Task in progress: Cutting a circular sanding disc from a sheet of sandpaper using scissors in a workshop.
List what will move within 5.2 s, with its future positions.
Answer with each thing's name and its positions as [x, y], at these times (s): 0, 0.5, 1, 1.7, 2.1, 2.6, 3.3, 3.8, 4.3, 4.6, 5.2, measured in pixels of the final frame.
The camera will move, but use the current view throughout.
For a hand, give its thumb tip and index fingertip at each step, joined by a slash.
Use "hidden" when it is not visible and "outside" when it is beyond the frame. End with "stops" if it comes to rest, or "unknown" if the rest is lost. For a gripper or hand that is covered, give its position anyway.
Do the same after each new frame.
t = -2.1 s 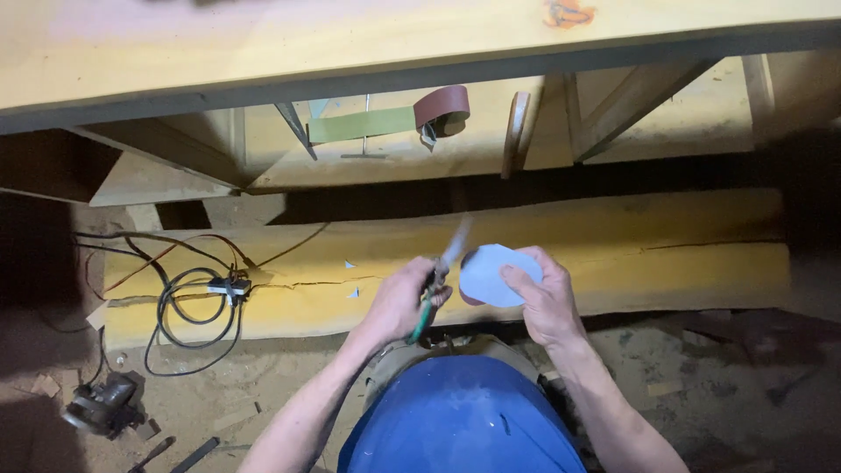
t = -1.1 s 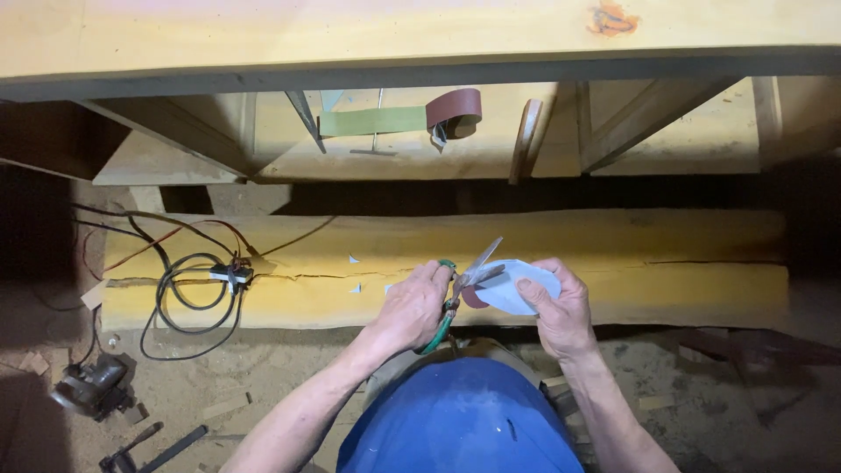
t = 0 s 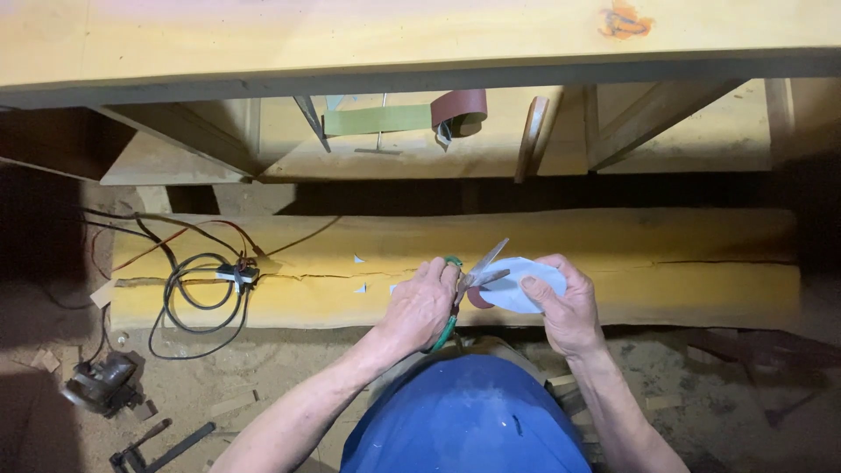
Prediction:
green-handled scissors: [463, 284] [462, 281] [462, 283] [458, 290] [459, 291] [457, 293] [459, 297] [431, 279] [428, 277] stops
pale blue folded sandpaper discs: [520, 284] [521, 282] [520, 284] [516, 294] [514, 297] [514, 299] [506, 304] [506, 285] [494, 283] [494, 289] [491, 294]
left hand: [454, 296]/[448, 285] [457, 292]/[448, 282] [454, 293]/[447, 289] [452, 298]/[443, 295] [454, 299]/[443, 295] [448, 300]/[439, 298] [448, 308]/[439, 301] [452, 295]/[447, 298] [465, 292]/[464, 297] [473, 304]/[467, 292] [469, 304]/[463, 283]
right hand: [525, 279]/[532, 271] [521, 276]/[528, 271] [518, 278]/[525, 272] [512, 287]/[518, 281] [511, 289]/[516, 283] [509, 294]/[512, 289] [499, 304]/[495, 297] [507, 278]/[511, 265] [500, 305]/[512, 258] [482, 343]/[508, 262] [491, 328]/[498, 264]

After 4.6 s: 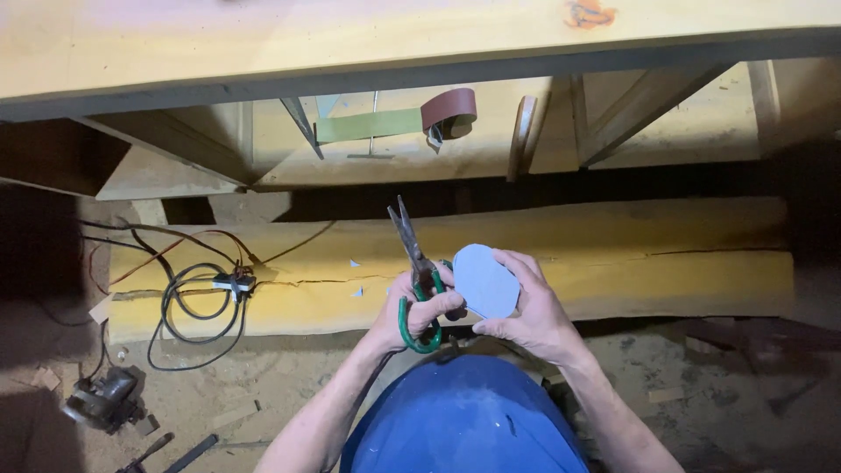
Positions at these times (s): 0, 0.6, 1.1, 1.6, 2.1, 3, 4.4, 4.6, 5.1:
green-handled scissors: [420, 272] [417, 267] [397, 258] [358, 253] [353, 127] [453, 208] [457, 221] [452, 224] [459, 238]
pale blue folded sandpaper discs: [486, 281] [483, 286] [526, 253] [544, 258] [534, 243] [545, 247] [545, 238] [538, 234] [532, 243]
pale blue folded sandpaper discs: hidden hidden [458, 278] [437, 277] [471, 134] outside stops
left hand: [465, 296]/[459, 284] [462, 295]/[455, 276] [433, 278]/[433, 261] [398, 269]/[398, 254] [415, 128]/[406, 132] [499, 229]/[491, 227] [499, 244]/[493, 241] [496, 245]/[488, 236] [498, 255]/[487, 247]
right hand: [476, 334]/[500, 255] [484, 319]/[490, 257] [530, 280]/[510, 247] [542, 264]/[526, 256] [522, 253]/[526, 256] [523, 266]/[539, 291] [567, 275]/[602, 252] [568, 263]/[591, 266] [550, 258]/[557, 243]

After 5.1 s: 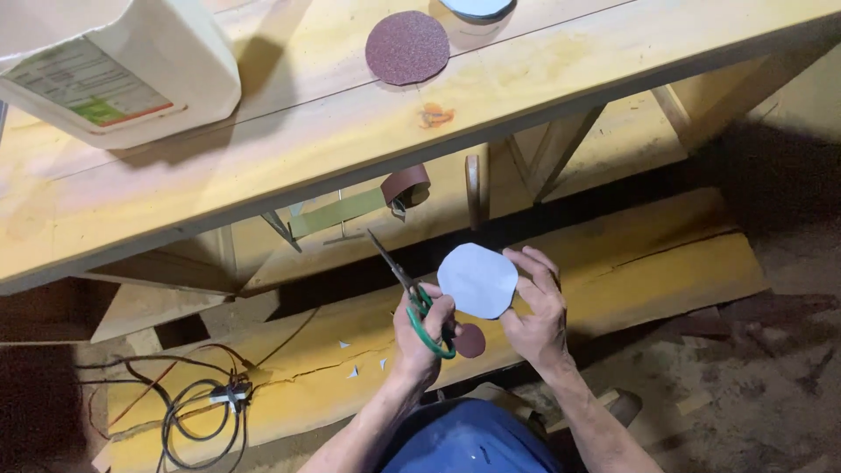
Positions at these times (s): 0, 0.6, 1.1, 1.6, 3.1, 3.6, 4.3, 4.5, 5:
green-handled scissors: [414, 292] [415, 318] [429, 338] [433, 366] [452, 357] [453, 353] [409, 320] [389, 341] [390, 285]
pale blue folded sandpaper discs: [477, 281] [463, 283] [484, 290] [498, 309] [491, 326] [490, 333] [491, 152] [501, 119] [438, 267]
pale blue sandpaper disc: hidden hidden hidden [491, 285] [470, 295] [471, 290] [458, 29] [447, 8] [447, 8]
left hand: [451, 299]/[441, 294] [435, 314]/[430, 309] [431, 343]/[428, 332] [427, 379]/[417, 361] [419, 353]/[429, 352] [426, 356]/[431, 350] [413, 327]/[408, 335] [390, 344]/[395, 351] [425, 290]/[416, 291]
right hand: [497, 290]/[497, 276] [500, 284]/[503, 303] [509, 310]/[513, 301] [523, 326]/[513, 299] [510, 335]/[488, 310] [500, 312]/[493, 314] [507, 44]/[513, 86] outside/[522, 23] [471, 252]/[464, 210]

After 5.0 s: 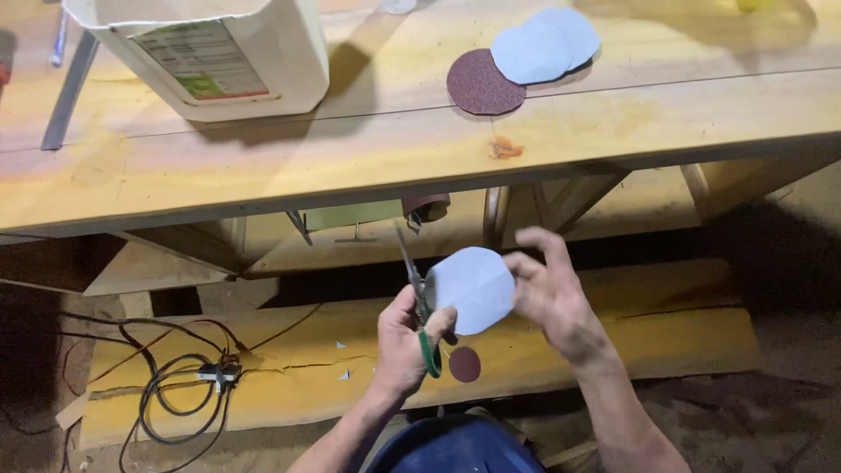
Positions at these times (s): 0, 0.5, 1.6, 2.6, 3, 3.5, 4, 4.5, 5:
green-handled scissors: [420, 298] [414, 365] [444, 380] [412, 348] [346, 300] [383, 297] [410, 24] [449, 25] [443, 260]
pale blue folded sandpaper discs: [470, 290] [514, 323] [493, 357] [490, 296] [439, 331] [442, 305] [479, 62] stops
pale blue folded sandpaper discs: [569, 35] [569, 35] [569, 35] [569, 35] [569, 35] [569, 35] [618, 0] outside [522, 284]
left hand: [454, 310]/[444, 310] [419, 375]/[406, 375] [418, 388]/[420, 385] [413, 363]/[407, 352] [394, 309]/[397, 281] [430, 298]/[421, 286] [468, 45]/[444, 49] [486, 39]/[461, 48] [486, 281]/[474, 273]
right hand: [512, 284]/[510, 242] [535, 343]/[516, 305] [511, 365]/[481, 330] [511, 299]/[473, 255] [464, 337]/[414, 296] [473, 269]/[447, 269] [545, 59]/[593, 36] [651, 5]/[660, 19] [518, 335]/[551, 289]

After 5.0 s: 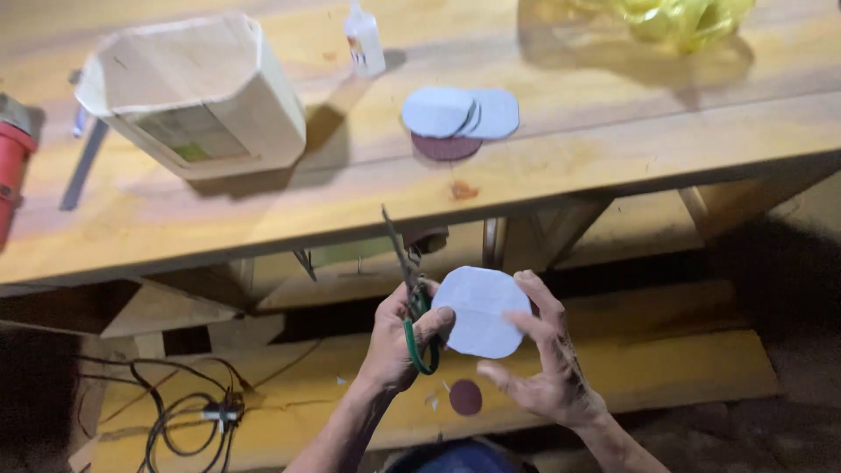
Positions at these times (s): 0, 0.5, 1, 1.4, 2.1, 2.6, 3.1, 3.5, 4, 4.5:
green-handled scissors: [413, 292] [410, 343] [403, 344] [399, 348] [395, 355] [415, 382] [411, 390] [405, 415] [430, 424] [433, 420]
pale blue folded sandpaper discs: [481, 311] [468, 345] [466, 349] [461, 351] [466, 350] [468, 364] [482, 329] [482, 354] [462, 387] [469, 391]
pale blue sandpaper disc: hidden hidden hidden hidden hidden hidden hidden [485, 339] [452, 358] [454, 354]
left hand: [453, 311]/[444, 303] [443, 349]/[437, 342] [436, 354]/[434, 344] [431, 361]/[434, 350] [425, 362]/[430, 358] [429, 368]/[431, 368] [430, 377]/[423, 363] [419, 431]/[399, 416] [437, 440]/[414, 424] [402, 422]/[409, 419]
right hand: [484, 361]/[509, 315] [483, 369]/[509, 313] [487, 363]/[502, 319] [486, 359]/[495, 319] [494, 373]/[494, 365] [489, 384]/[492, 372] [494, 374]/[493, 364] [506, 382]/[512, 370] [493, 400]/[486, 368] [495, 400]/[488, 368]

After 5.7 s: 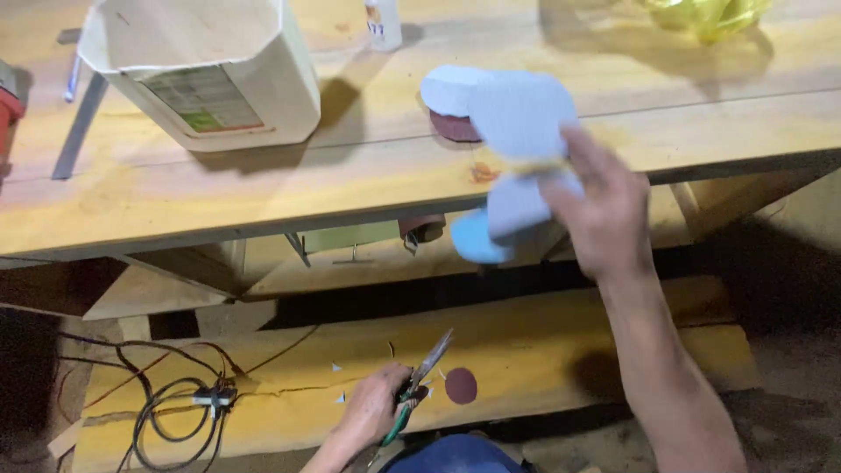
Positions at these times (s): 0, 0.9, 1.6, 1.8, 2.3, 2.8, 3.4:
green-handled scissors: [413, 386] [383, 314] [421, 389] [425, 391] [429, 394] [420, 393] [357, 391]
pale blue folded sandpaper discs: [513, 217] [453, 328] [468, 355] [465, 361] [468, 369] [482, 346] [515, 104]
pale blue sandpaper disc: [523, 114] [512, 46] stops
left hand: [419, 390]/[409, 390] [423, 319]/[411, 318] [400, 411]/[401, 386] [407, 408]/[409, 386] [402, 404]/[401, 397] [405, 401]/[400, 401] [364, 397]/[351, 412]
right hand: [542, 189]/[569, 133] [476, 363]/[469, 334] [492, 373]/[467, 347] [492, 380]/[461, 353] [490, 384]/[459, 357] [501, 358]/[482, 325] [530, 87]/[545, 48]

